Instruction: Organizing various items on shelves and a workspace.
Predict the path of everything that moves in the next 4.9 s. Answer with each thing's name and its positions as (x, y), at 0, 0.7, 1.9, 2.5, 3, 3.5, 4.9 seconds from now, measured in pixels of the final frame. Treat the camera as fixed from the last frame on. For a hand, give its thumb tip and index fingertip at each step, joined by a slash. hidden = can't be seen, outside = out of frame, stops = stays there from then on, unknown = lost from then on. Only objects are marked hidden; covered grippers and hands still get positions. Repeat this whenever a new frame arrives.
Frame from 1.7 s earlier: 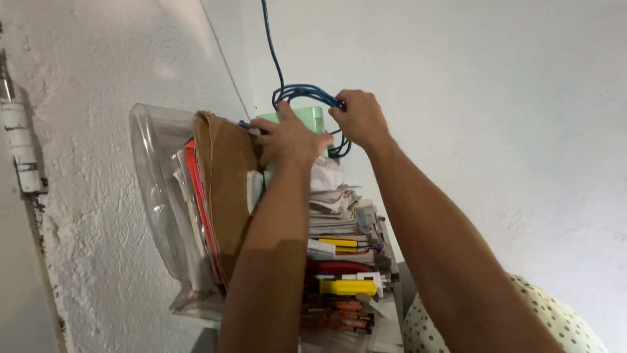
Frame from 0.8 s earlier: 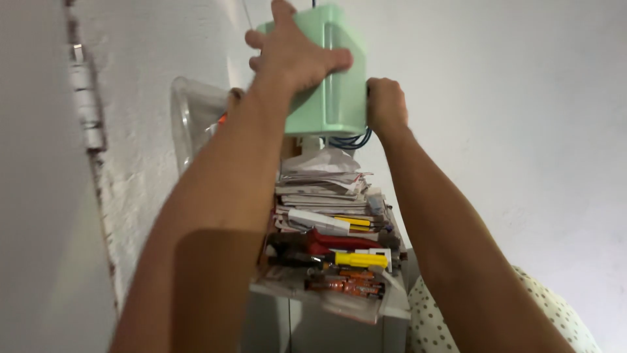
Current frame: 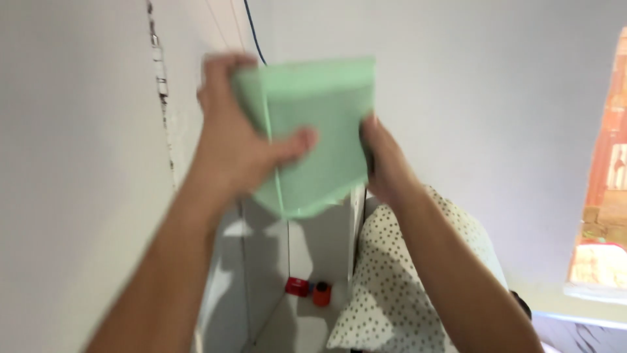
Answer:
mint green plastic box: (306, 137) outside (304, 327) (299, 318) (296, 320) (296, 321) (293, 332)
white foam half ball: hidden (342, 296) (342, 296) (350, 306) (317, 283) (319, 306) (321, 305)
orange bottle with black cap: (321, 293) (321, 293) hidden hidden hidden (316, 290) (289, 297)
left hand: (312, 142)/(244, 59) outside (334, 288)/(335, 273) (341, 316)/(356, 295) (315, 290)/(319, 266) (329, 274)/(329, 268) (293, 315)/(291, 282)
right hand: (371, 113)/(346, 105) outside outside/(331, 327) (297, 348)/(301, 307) (295, 347)/(302, 312) (304, 332)/(336, 313) (306, 316)/(333, 285)

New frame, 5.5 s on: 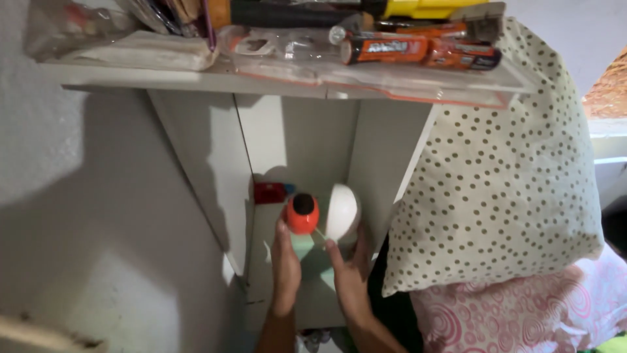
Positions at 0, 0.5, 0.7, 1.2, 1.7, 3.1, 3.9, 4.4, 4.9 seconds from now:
mint green plastic box: (315, 255) (326, 202) (328, 198) (331, 196) (320, 215) (340, 189) (325, 196) stops
white foam half ball: (342, 212) (342, 212) (342, 212) (342, 212) (341, 167) (326, 143) stops
orange bottle with black cap: (302, 213) (302, 213) (302, 213) (302, 213) (316, 169) (323, 159) (341, 165) stops
left hand: (280, 225)/(288, 205) (291, 182)/(295, 175) (293, 176)/(297, 169) (297, 181)/(295, 173) (319, 177)/(304, 154) (330, 163)/(316, 149) (310, 167)/(302, 159) (275, 199)/(268, 179) (271, 188)/(268, 180)
right hand: (331, 243)/(361, 223) (338, 197)/(353, 183) (337, 195)/(353, 182) (318, 226)/(325, 209) (331, 202)/(335, 176) (335, 210)/(340, 187) (343, 260)/(340, 237) (341, 286)/(336, 267) (342, 286)/(337, 271)

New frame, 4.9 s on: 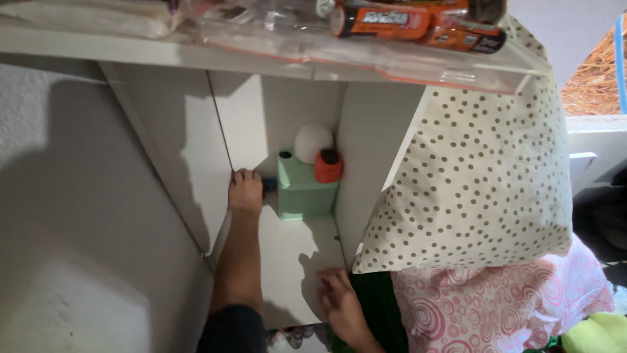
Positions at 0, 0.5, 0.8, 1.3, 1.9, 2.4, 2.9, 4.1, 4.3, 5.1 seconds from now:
small red box: (245, 180) (256, 189) (270, 181) (298, 165) (290, 170) (292, 168) (288, 163) (283, 157) stops
small blue-capped item: (270, 184) (270, 184) (270, 184) (270, 184) (270, 184) (270, 184) (270, 184) (256, 184) (287, 176) hidden
left hand: (255, 185)/(253, 177) (255, 185)/(252, 179) (257, 170)/(253, 169) (285, 154)/(285, 157) (281, 165)/(277, 161) (282, 160)/(284, 152) (280, 157)/(281, 148) (265, 184)/(257, 182) (291, 175)/(281, 170) unknown
right hand: (322, 291)/(318, 276) (325, 296)/(320, 281) (327, 300)/(319, 283) (321, 295)/(314, 279) (322, 300)/(314, 285) (323, 303)/(316, 288) (327, 305)/(320, 289) (323, 304)/(318, 291) (322, 303)/(318, 291) outside

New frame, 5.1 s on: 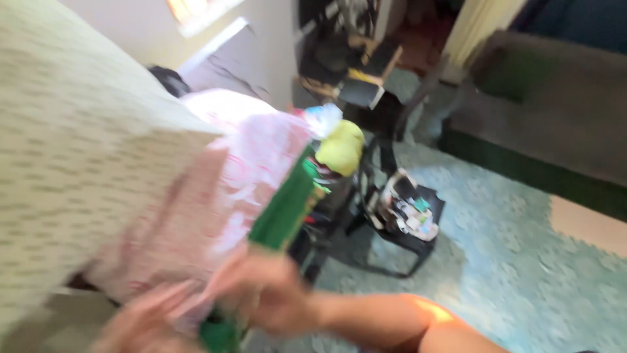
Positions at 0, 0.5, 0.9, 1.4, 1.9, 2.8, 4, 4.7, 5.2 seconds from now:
right hand: (229, 299)/(216, 299) (389, 210)/(384, 198) (267, 287)/(246, 275) outside outside outside outside outside (371, 307)/(371, 262)

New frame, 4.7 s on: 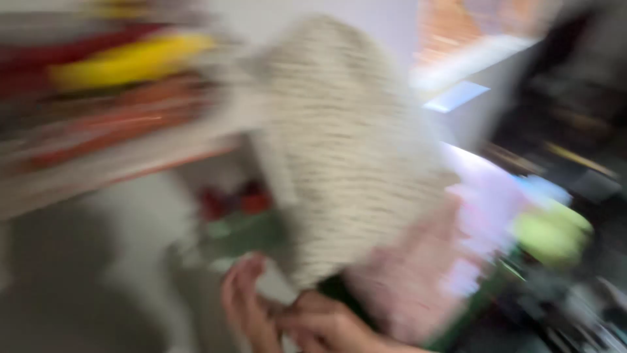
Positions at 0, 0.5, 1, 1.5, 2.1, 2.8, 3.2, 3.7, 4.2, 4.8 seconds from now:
blue comb: hidden hidden hidden hidden hidden outside outside (591, 352) stops
orange comb: hidden hidden (584, 334) (584, 334) (584, 334) outside outside outside stops
clear phone case with white ring: hidden hidden outside outside (611, 347) (614, 338) (614, 338) hidden hidden hidden
left hand: (256, 281)/(246, 266) outside outside outside outside/(586, 331) outside outside outside outside unknown
right hand: (297, 328)/(280, 315) outside outside outside outside outside outside outside outside outside

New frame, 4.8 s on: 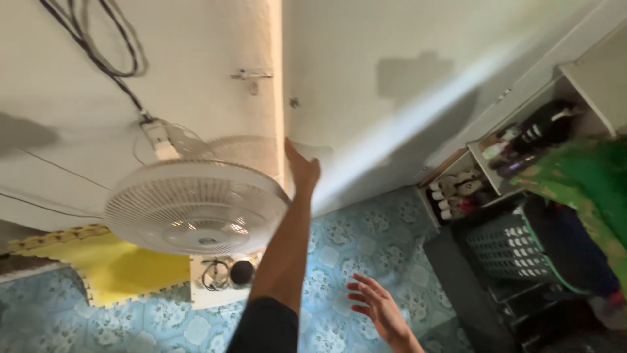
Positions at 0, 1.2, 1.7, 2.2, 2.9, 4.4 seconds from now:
white door: (402, 93) (416, 278) (431, 312) (449, 280) stops
red and blue bandage box: (267, 254) (267, 254) (267, 254) (267, 254) (267, 254) (308, 241)
white bag of cotton: hidden hidden hidden (270, 254) (270, 254) (316, 244)
left hand: (314, 160)/(285, 140) (340, 344)/(339, 330) (351, 336)/(349, 327) (309, 337)/(310, 329) (300, 283)/(295, 277) (318, 251)/(316, 243)
right hand: (362, 285)/(353, 276) (385, 328)/(389, 315) (396, 333)/(410, 324) (321, 344)/(323, 334) (335, 296)/(337, 285) (345, 260)/(341, 258)

